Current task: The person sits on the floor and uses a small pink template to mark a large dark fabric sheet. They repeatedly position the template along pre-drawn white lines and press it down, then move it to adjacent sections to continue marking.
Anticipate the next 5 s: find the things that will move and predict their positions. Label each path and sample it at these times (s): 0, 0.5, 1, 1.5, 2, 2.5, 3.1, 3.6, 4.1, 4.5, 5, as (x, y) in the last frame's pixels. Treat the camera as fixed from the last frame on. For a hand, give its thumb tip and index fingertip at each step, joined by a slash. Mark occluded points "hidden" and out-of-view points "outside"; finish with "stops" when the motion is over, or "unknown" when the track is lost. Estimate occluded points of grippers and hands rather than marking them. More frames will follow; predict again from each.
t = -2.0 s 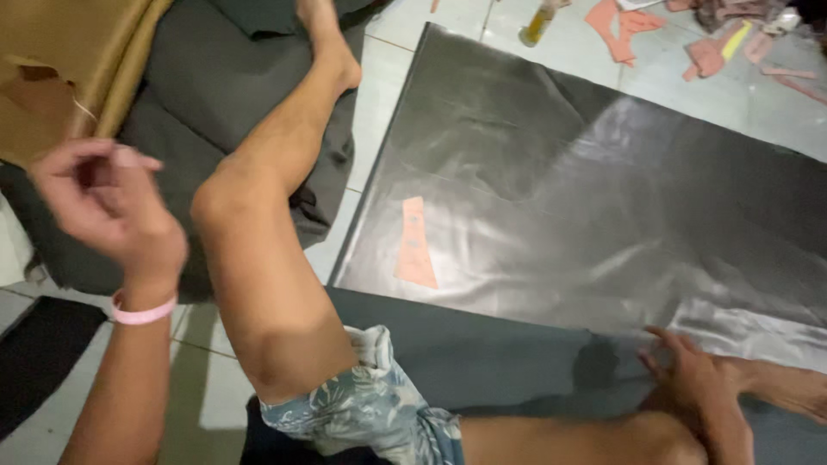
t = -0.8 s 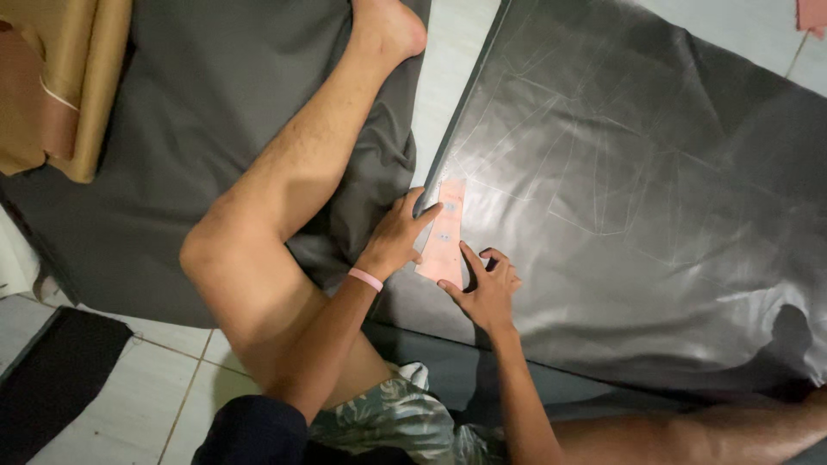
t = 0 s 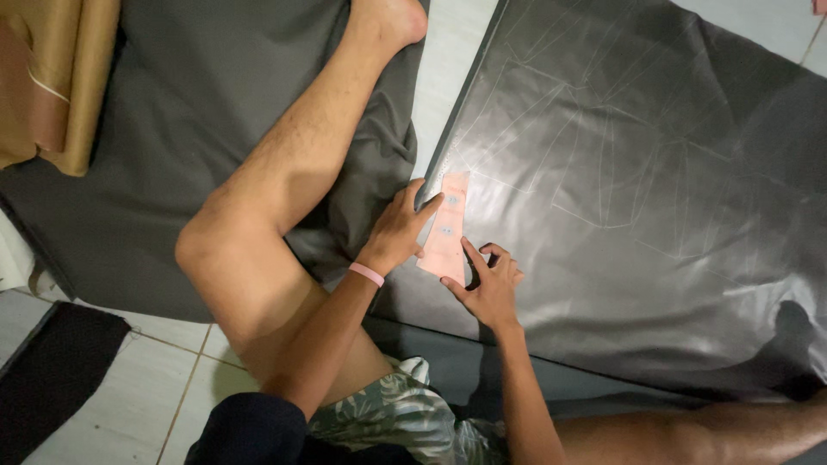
pink tapered template: (447, 229) (449, 227) (447, 225) (443, 223) (446, 214) (452, 211) (450, 214) (452, 226) (452, 220) stops
thin marking pen: (501, 260) (504, 258) (502, 257) (498, 255) (518, 213) (419, 249) (467, 168) (474, 264) (435, 288) (496, 293) (467, 230)
left hand: (419, 255)/(441, 197) (421, 253)/(441, 194) (420, 253)/(439, 194) (414, 250)/(433, 192) (430, 247)/(453, 218) (461, 251)/(473, 225) (460, 246)/(468, 223) (431, 243)/(448, 245) (434, 237)/(447, 244) (437, 237)/(448, 244) (443, 245)/(450, 243)
right hand: (442, 284)/(463, 243) (461, 274)/(466, 245) (462, 274)/(464, 247) (458, 271)/(459, 245) (499, 223)/(498, 209) (426, 255)/(419, 250) (477, 172)/(469, 168) (482, 277)/(471, 257) (442, 302)/(436, 291) (498, 297)/(490, 287) (481, 228)/(473, 229)

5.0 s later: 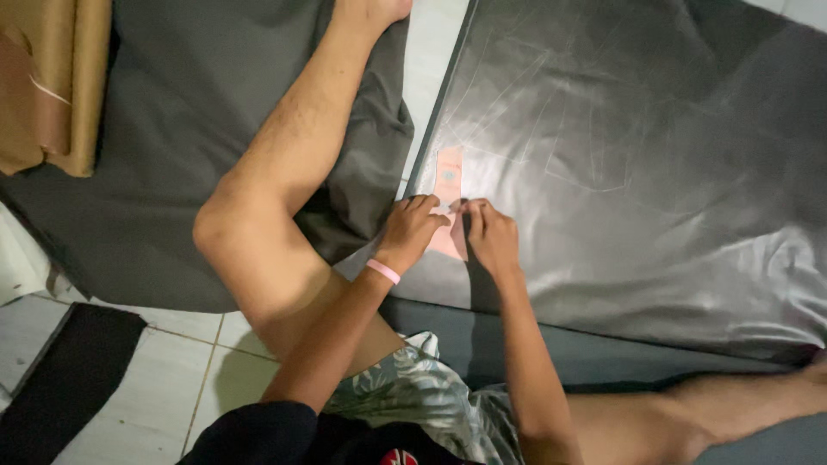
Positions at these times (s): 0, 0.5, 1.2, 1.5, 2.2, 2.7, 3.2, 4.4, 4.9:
pink tapered template: (447, 203) (446, 201) (445, 202) (434, 223) (488, 227) (483, 214) (483, 212) (483, 204) (490, 206)
thin marking pen: (461, 208) (457, 202) (454, 173) (524, 224) (539, 264) (536, 253) (532, 250) (473, 254) (476, 175)
left hand: (440, 226)/(447, 223) (432, 224)/(444, 222) (437, 222)/(448, 219) (435, 220)/(445, 201) (466, 256)/(455, 212) (471, 261)/(469, 208) (471, 258)/(468, 205) (506, 258)/(510, 225) (512, 242)/(495, 217)
right hand: (475, 205)/(468, 207) (469, 202)/(461, 202) (469, 167)/(459, 171) (535, 226)/(523, 215) (488, 283)/(504, 247) (480, 274)/(499, 238) (480, 269)/(497, 233) (495, 280)/(473, 268) (489, 188)/(482, 179)

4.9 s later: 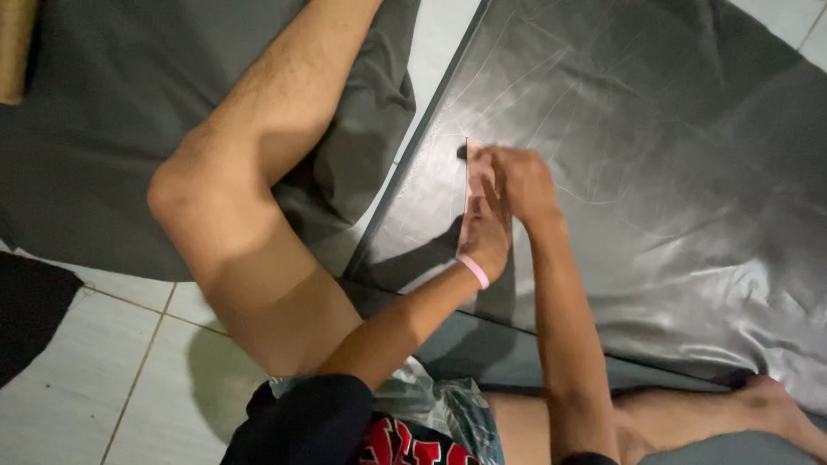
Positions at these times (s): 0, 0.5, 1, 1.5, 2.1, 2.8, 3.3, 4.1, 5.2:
pink tapered template: (481, 191) (486, 191) (495, 189) (496, 194) (497, 195) (496, 195) (447, 199) (519, 237) (514, 233)
thin marking pen: (479, 155) (539, 174) (500, 265) (507, 240) (518, 207) (516, 211) (569, 284) (564, 288) (561, 282)
left hand: (496, 231)/(484, 204) (486, 222)/(491, 206) (473, 241)/(500, 206) (471, 247)/(499, 188) (471, 248)/(497, 184) (470, 249)/(491, 197) (459, 213)/(472, 197) (493, 249)/(507, 208) (490, 256)/(508, 208)
right hand: (491, 171)/(486, 160) (550, 183)/(540, 174) (509, 284)/(502, 273) (523, 249)/(515, 242) (531, 212)/(523, 209) (537, 217)/(523, 211) (584, 295)/(570, 285) (511, 290)/(534, 264) (511, 286)/(531, 260)

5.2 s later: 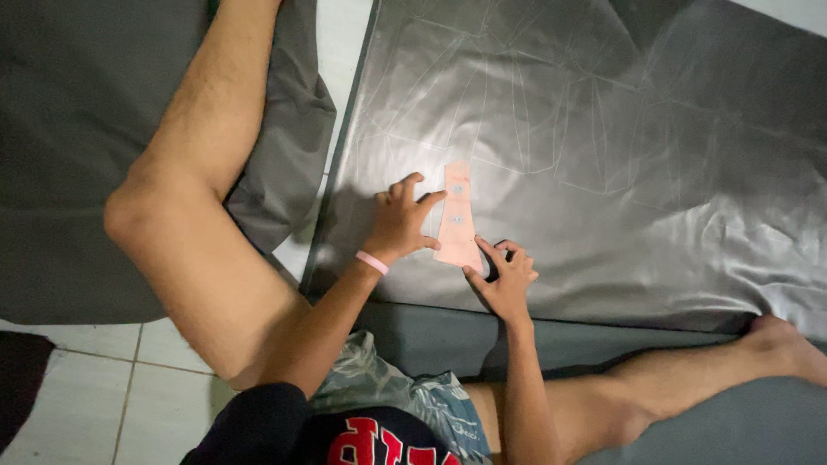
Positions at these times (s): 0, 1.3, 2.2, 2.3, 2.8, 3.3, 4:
pink tapered template: (457, 220) (479, 221) (475, 211) (476, 214) (485, 211) (486, 220) (404, 194)
thin marking pen: (514, 257) (501, 163) (490, 263) (509, 268) (498, 215) (504, 194) (548, 215)
left hand: (439, 247)/(444, 197) (488, 241)/(495, 223) (459, 230)/(484, 225) (458, 230)/(484, 225) (470, 242)/(485, 234) (472, 243)/(487, 236) (438, 190)/(421, 182)
right hand: (467, 271)/(481, 242) (519, 173)/(505, 163) (505, 274)/(497, 264) (520, 275)/(512, 264) (512, 220)/(505, 217) (518, 196)/(510, 196) (564, 230)/(555, 220)

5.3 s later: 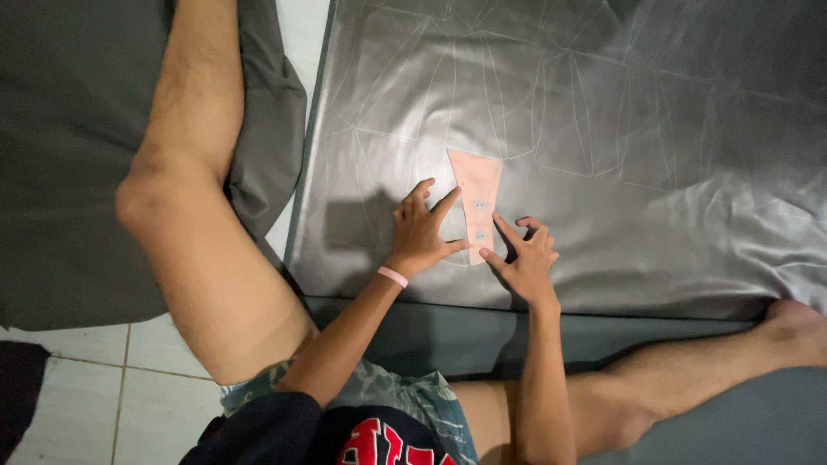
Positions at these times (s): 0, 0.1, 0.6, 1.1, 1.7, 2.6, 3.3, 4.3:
thin marking pen: (534, 235) (534, 234) (533, 233) (547, 228) (471, 246) (521, 167) (493, 267) (501, 230)
left hand: (471, 248)/(458, 190) (470, 248)/(459, 190) (469, 246)/(458, 188) (480, 243)/(481, 207) (484, 251)/(496, 227) (496, 228)/(490, 216) (480, 245)/(488, 210) (479, 247)/(488, 191)
right hand: (480, 256)/(496, 221) (479, 255)/(496, 220) (480, 254)/(495, 219) (513, 236)/(527, 212) (487, 272)/(475, 259) (532, 173)/(520, 167) (511, 278)/(502, 270) (516, 232)/(507, 228)

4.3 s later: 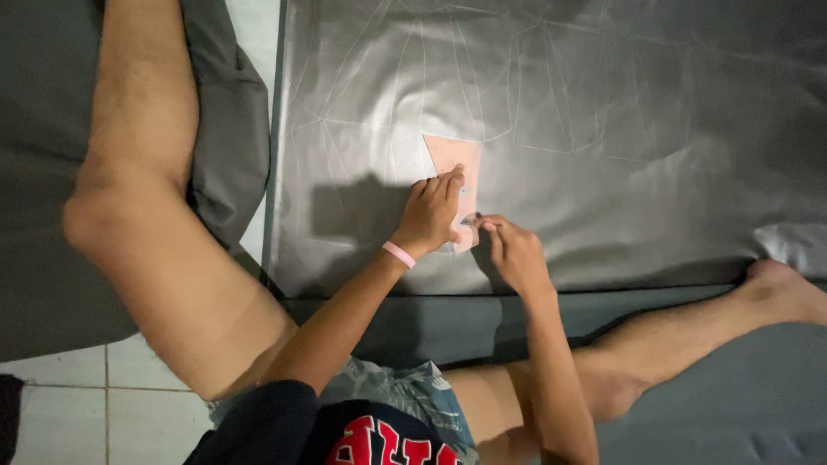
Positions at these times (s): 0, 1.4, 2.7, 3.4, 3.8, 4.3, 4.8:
pink tapered template: (459, 189) (491, 218) (488, 208) (490, 202) (492, 212) stops
thin marking pen: (477, 221) (538, 245) (545, 240) (547, 235) (494, 221) (492, 224) (494, 160)
left hand: (459, 240)/(462, 183) (469, 227)/(459, 196) (472, 232)/(473, 187) (475, 232)/(473, 185) (496, 251)/(505, 230) (490, 249)/(499, 227) (498, 235)/(503, 217)
right hand: (492, 221)/(483, 218) (495, 267)/(512, 231) (491, 257)/(508, 221) (494, 253)/(515, 217) (519, 229)/(508, 225) (500, 231)/(493, 223) (504, 161)/(496, 160)

